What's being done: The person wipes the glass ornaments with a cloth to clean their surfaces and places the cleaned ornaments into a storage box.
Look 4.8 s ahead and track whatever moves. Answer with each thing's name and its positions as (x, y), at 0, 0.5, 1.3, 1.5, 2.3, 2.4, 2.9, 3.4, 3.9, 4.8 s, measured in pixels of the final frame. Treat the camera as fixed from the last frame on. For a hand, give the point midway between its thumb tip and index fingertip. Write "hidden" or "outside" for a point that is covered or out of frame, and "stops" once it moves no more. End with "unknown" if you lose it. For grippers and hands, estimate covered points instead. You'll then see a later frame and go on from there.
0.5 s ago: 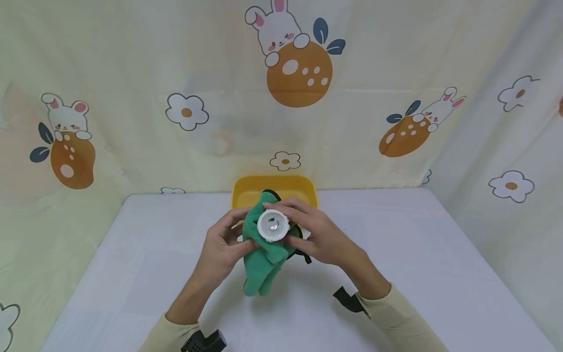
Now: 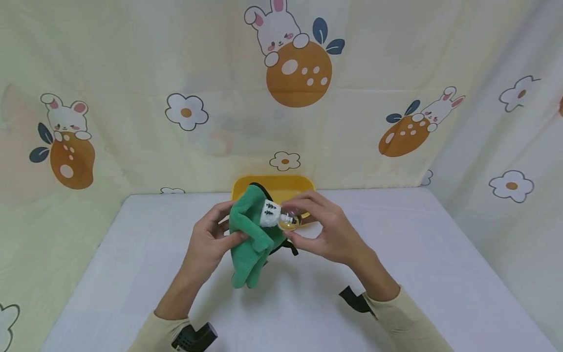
glass snow globe with white base: (281, 217) (274, 220) (274, 216) (276, 216) (275, 223) (275, 223) (272, 224) (274, 215) (270, 218) (273, 229)
right hand: (294, 222) (286, 225) (284, 221) (286, 221) (284, 229) (284, 231) (283, 229) (284, 221) (281, 220) (286, 232)

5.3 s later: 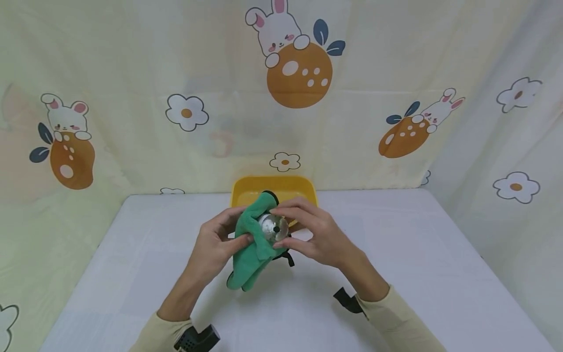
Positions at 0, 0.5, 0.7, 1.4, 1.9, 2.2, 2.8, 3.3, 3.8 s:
green cleaning cloth with black trim: (252, 246) (255, 249) (255, 253) (241, 249) (227, 250) (222, 251) (207, 251) (197, 252) (184, 258)
glass snow globe with white base: (274, 228) (277, 229) (279, 233) (298, 238) (302, 241) (303, 240) (300, 223) (297, 203) (290, 200)
left hand: (264, 222) (268, 225) (269, 228) (248, 229) (235, 229) (228, 230) (214, 230) (204, 229) (195, 234)
right hand: (284, 230) (286, 233) (290, 236) (306, 237) (310, 238) (311, 237) (307, 219) (305, 198) (298, 193)

